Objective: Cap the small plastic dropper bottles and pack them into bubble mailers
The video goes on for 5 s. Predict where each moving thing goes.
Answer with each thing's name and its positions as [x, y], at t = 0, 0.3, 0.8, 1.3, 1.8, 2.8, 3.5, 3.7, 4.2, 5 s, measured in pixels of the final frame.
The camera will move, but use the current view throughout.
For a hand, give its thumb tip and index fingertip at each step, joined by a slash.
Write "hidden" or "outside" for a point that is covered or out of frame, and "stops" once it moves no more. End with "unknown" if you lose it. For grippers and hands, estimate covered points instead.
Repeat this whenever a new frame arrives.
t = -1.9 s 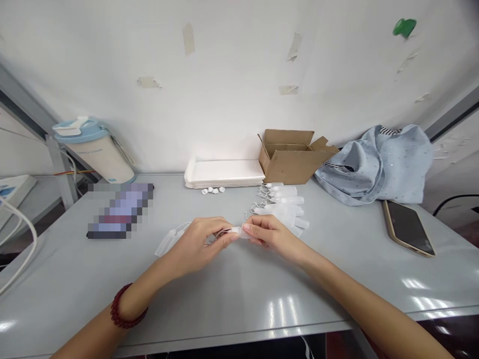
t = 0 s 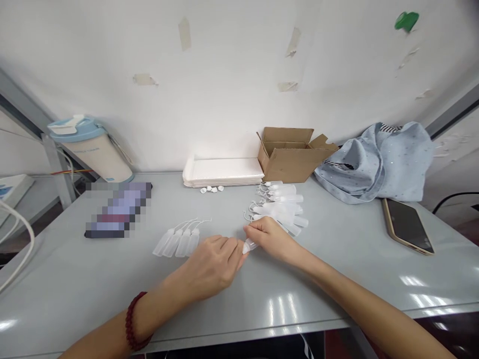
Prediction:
small translucent dropper bottle: [251, 244] [249, 237] [249, 237] [246, 227] [273, 201] [265, 205] stops
small translucent dropper bottle: [193, 241] [193, 241] [193, 241] [193, 241] [193, 241] [193, 241] [185, 242] [183, 242] [203, 232] [232, 229]
small white bottle cap: [204, 189] [204, 189] [204, 189] [204, 189] [207, 189] [203, 202] [202, 199] [202, 198] [201, 199] [223, 218]
left hand: [244, 253]/[239, 259] [242, 244]/[238, 248] [241, 242]/[234, 256] [235, 232]/[236, 228] [201, 195]/[210, 189] [208, 201]/[204, 200] [205, 197]/[201, 190] [206, 197]/[202, 190] [208, 197]/[204, 194] [228, 218]/[228, 213]
right hand: [248, 232]/[264, 237] [248, 221]/[262, 236] [246, 216]/[253, 238] [247, 211]/[256, 228] [273, 203]/[274, 203] [263, 206]/[262, 203] [190, 239]/[199, 254] [191, 238]/[199, 249] [207, 236]/[217, 245] [241, 224]/[236, 239]

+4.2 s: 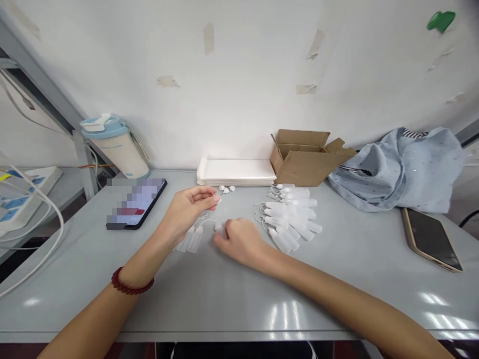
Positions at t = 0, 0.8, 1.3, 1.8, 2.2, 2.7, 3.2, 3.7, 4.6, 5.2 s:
small translucent dropper bottle: [220, 230] [254, 229] [257, 232] [263, 236] stops
small white bottle cap: [217, 197] [240, 218] [245, 225] [251, 232] stops
left hand: [222, 197]/[218, 193] [242, 218]/[242, 213] [246, 227]/[247, 225] [251, 235]/[251, 230] [253, 232]/[250, 227] [251, 228]/[250, 233] [252, 235]/[254, 235] [252, 233]/[253, 240] [249, 236]/[254, 242] [253, 233]/[253, 239]
right hand: [219, 235]/[227, 244] [255, 225]/[249, 240] [256, 222]/[254, 238] [253, 229]/[260, 240] [254, 226]/[267, 241] [254, 226]/[268, 242] [255, 227]/[268, 242] [253, 229]/[264, 246] [251, 231]/[260, 247] [253, 227]/[260, 245]

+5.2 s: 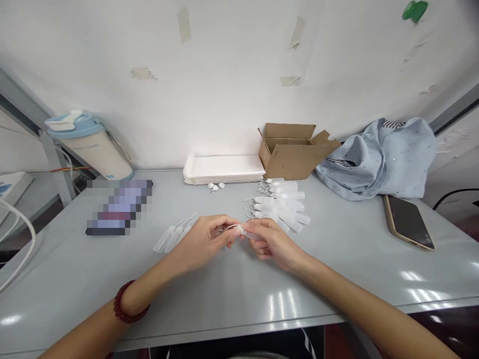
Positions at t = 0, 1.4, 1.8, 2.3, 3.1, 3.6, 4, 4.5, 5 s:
left hand: [242, 229]/[243, 235] [242, 233]/[244, 235] [243, 235]/[245, 235] [243, 231]/[241, 238] [239, 226]/[236, 234] [237, 235]/[234, 244] [240, 226]/[232, 248] [240, 233]/[237, 239] [242, 240]/[233, 248]
right hand: [242, 223]/[249, 240] [241, 227]/[251, 241] [243, 228]/[253, 240] [243, 227]/[252, 242] [245, 218]/[250, 230] [247, 215]/[261, 232] [249, 220]/[244, 227] [248, 214]/[257, 232] [245, 217]/[262, 232]

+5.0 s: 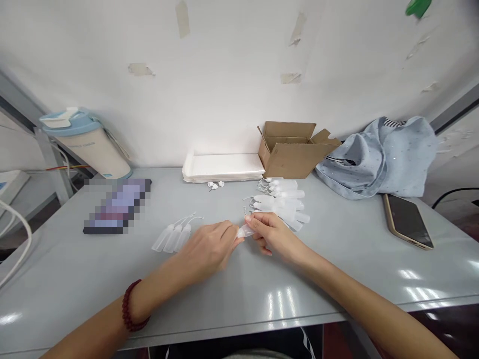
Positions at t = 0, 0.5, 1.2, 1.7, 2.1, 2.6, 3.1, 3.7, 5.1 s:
small translucent dropper bottle: [246, 230] [247, 227] [261, 202] [283, 192] [277, 199] hidden hidden hidden hidden
small translucent dropper bottle: [183, 237] [183, 237] [183, 237] [183, 237] [183, 237] [183, 237] [190, 239] [244, 217] [245, 241]
small white bottle cap: [240, 233] [240, 228] [252, 201] hidden hidden hidden hidden hidden hidden
small white bottle cap: [215, 185] [215, 185] [215, 185] [216, 187] [217, 201] [193, 190] [190, 188] [222, 219] [236, 237]
left hand: [241, 239]/[232, 247] [240, 233]/[238, 237] [226, 218]/[229, 215] [217, 189]/[216, 191] [219, 203]/[214, 207] [200, 193]/[196, 191] [197, 190]/[194, 189] [229, 222]/[228, 224] [238, 240]/[245, 242]
right hand: [244, 216]/[261, 231] [247, 213]/[260, 229] [268, 196]/[266, 206] [284, 186]/[279, 188] [272, 196]/[267, 197] [192, 247]/[202, 242] [185, 254]/[197, 234] [243, 219]/[236, 217] [242, 234]/[246, 252]

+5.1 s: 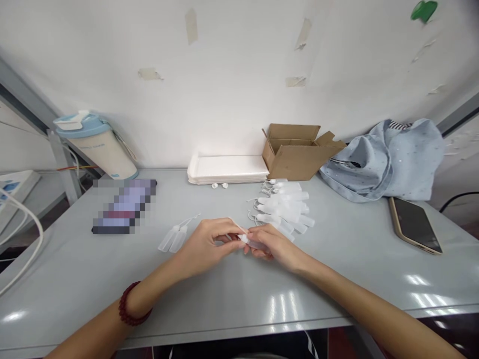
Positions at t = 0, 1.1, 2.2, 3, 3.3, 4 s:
left hand: [244, 242]/[251, 244] [245, 247]/[247, 251] [243, 237]/[240, 247] [244, 238]/[235, 256] [244, 241]/[237, 253] [247, 246]/[227, 261]
right hand: [247, 236]/[251, 253] [250, 236]/[253, 257] [245, 226]/[260, 240] [248, 229]/[252, 239] [249, 226]/[257, 238] [246, 228]/[260, 240]

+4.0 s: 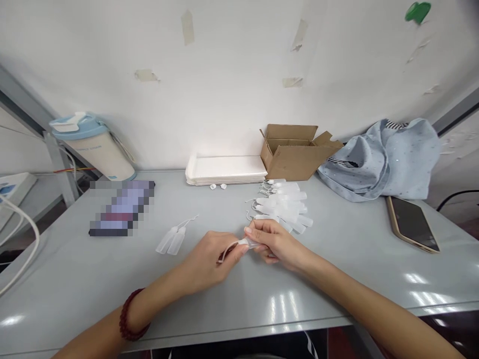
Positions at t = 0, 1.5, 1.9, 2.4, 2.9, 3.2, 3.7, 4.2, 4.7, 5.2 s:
small translucent dropper bottle: [250, 242] [285, 197] hidden hidden hidden hidden hidden hidden hidden hidden
small translucent dropper bottle: [177, 241] [177, 241] [177, 241] [175, 241] [216, 245] [243, 232] [248, 230] [248, 230] [247, 243] [252, 241]
small white bottle cap: [243, 242] [276, 193] hidden hidden hidden hidden hidden hidden hidden hidden
small white bottle cap: [223, 185] [225, 190] [203, 199] [191, 187] [199, 193] [216, 211] [229, 219] [233, 222] [239, 238] [242, 236]
left hand: [245, 247]/[225, 262] [224, 191]/[223, 192] [209, 203]/[204, 202] [196, 189]/[193, 189] [206, 194]/[202, 195] [222, 212]/[219, 214] [232, 222]/[234, 224] [234, 223]/[236, 226] [240, 236]/[238, 246] [241, 235]/[242, 243]
right hand: [243, 229]/[258, 241] [279, 194]/[276, 191] [232, 234]/[230, 234] [163, 251]/[183, 234] [217, 250]/[219, 244] [244, 235]/[239, 229] [244, 232]/[239, 225] [248, 223]/[245, 235] [244, 232]/[238, 228] [245, 226]/[240, 227]

